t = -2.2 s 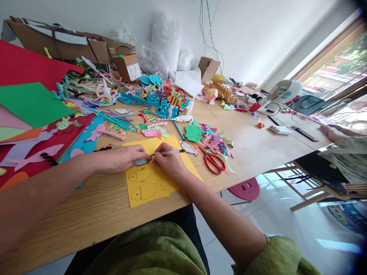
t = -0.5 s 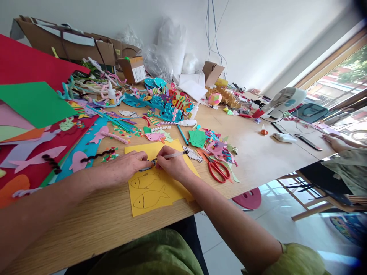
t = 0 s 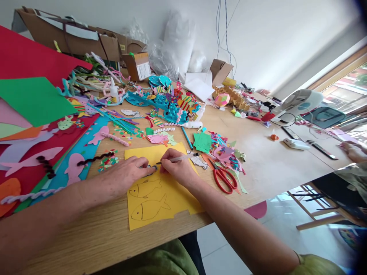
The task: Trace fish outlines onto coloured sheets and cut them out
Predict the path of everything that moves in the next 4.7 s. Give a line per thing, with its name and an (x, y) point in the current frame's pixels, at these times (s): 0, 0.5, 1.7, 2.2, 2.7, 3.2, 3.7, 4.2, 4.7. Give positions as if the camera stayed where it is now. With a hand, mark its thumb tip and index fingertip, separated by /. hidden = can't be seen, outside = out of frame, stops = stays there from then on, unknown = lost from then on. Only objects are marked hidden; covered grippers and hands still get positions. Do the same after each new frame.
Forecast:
left hand: (140, 174)/(155, 173) (138, 174)/(153, 174) (138, 173)/(152, 174) (137, 175)/(153, 173) (136, 175)/(151, 174) (136, 174)/(152, 174) (136, 175)/(152, 174) (136, 174)/(152, 175) (133, 176)/(151, 174)
right hand: (163, 164)/(162, 163) (159, 165)/(159, 165) (158, 165)/(158, 166) (159, 166)/(158, 167) (157, 163)/(157, 164) (158, 163)/(158, 163) (159, 165)/(158, 165) (157, 163)/(156, 164) (155, 163)/(154, 164)

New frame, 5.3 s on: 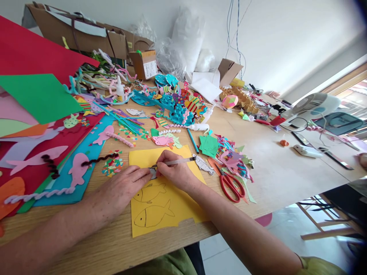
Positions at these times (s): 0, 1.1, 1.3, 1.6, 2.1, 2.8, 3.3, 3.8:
clear pen with black ends: (175, 162) (172, 164) (172, 163) (169, 163) (166, 163) (166, 163) (163, 163) (166, 159)
grey fish template: (153, 173) (150, 173) (151, 173) (150, 174) (145, 173) stops
left hand: (136, 180)/(154, 177) (134, 181)/(152, 178) (133, 182)/(151, 177) (135, 182)/(151, 180) (132, 179)/(148, 179) stops
right hand: (160, 166)/(159, 166) (157, 167)/(157, 167) (157, 167)/(156, 167) (154, 166)/(154, 168) (152, 168)/(151, 168) stops

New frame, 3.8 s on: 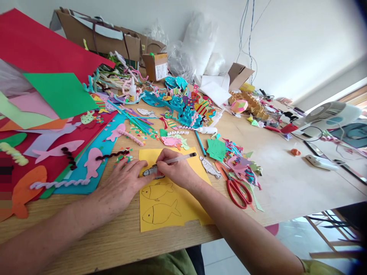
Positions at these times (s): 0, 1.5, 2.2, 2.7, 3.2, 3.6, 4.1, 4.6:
clear pen with black ends: (174, 160) (168, 163) (170, 162) (180, 161) (176, 179) (175, 180) (194, 183) (248, 201)
grey fish template: (153, 172) (148, 173) (149, 174) (155, 173) (155, 173) (156, 172) (159, 165) (212, 161)
left hand: (138, 176)/(154, 176) (140, 179)/(151, 180) (138, 179)/(151, 179) (138, 177)/(155, 176) (141, 175)/(150, 173) (150, 173)/(151, 172) (157, 164)/(161, 158) (207, 159)/(214, 158)
right hand: (159, 165)/(159, 165) (150, 170)/(150, 170) (152, 169)/(152, 169) (160, 160)/(159, 161) (167, 173)/(159, 166) (168, 174)/(161, 166) (181, 171)/(178, 164) (234, 177)/(227, 177)

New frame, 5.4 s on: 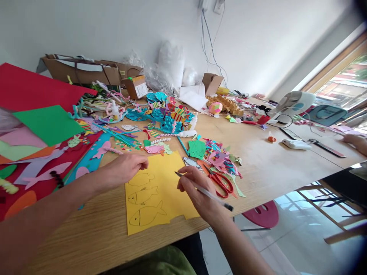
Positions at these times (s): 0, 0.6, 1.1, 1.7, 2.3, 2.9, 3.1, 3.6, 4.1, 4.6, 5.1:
clear pen with black ends: (205, 192) (158, 183) (155, 185) (155, 185) (158, 184) (156, 185) (158, 185) (160, 184) (162, 183) (158, 184) (155, 185)
left hand: (139, 163)/(144, 170) (117, 180)/(129, 182) stops
right hand: (182, 178)/(179, 176) (145, 181)/(143, 180) (142, 182)/(139, 183) (142, 183)/(140, 184) (144, 185)/(143, 186) (142, 182)/(140, 183) (144, 185)/(143, 186) (145, 187)/(145, 189) (144, 182)/(144, 182) (143, 183)/(141, 183) (142, 182)/(138, 182)

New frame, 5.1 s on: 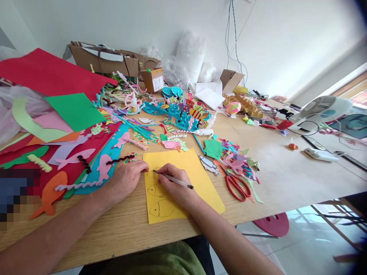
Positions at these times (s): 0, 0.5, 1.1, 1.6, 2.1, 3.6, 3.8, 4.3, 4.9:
clear pen with black ends: (173, 180) (177, 180) (175, 180) (174, 181) (174, 181) (173, 181) (173, 181) (173, 180) (186, 177)
left hand: (138, 170)/(148, 173) (138, 169)/(149, 173) (142, 170)/(149, 174) (144, 177)/(150, 175) stops
right hand: (160, 176)/(157, 175) (164, 179)/(162, 180) (161, 178)/(159, 179) (161, 179)/(158, 179) (161, 179)/(158, 180) (161, 179)/(158, 180) (161, 179)/(159, 180) (161, 179)/(158, 180) (170, 172)/(169, 172)

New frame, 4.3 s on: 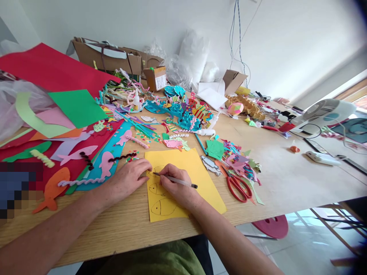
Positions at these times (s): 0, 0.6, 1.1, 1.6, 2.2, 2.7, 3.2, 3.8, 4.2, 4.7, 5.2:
clear pen with black ends: (175, 180) (189, 176) (192, 170) (179, 176) (177, 177) (179, 177) (182, 177) (183, 177) (179, 177) stops
left hand: (145, 175)/(152, 173) (146, 175)/(151, 173) (148, 172)/(153, 172) (151, 176)/(156, 168) stops
right hand: (163, 178)/(160, 179) (173, 171)/(171, 171) (177, 168)/(177, 167) (166, 173)/(165, 173) (164, 174)/(162, 173) (166, 174)/(164, 174) (170, 172)/(168, 173) (171, 171)/(170, 172) (165, 174)/(163, 173) stops

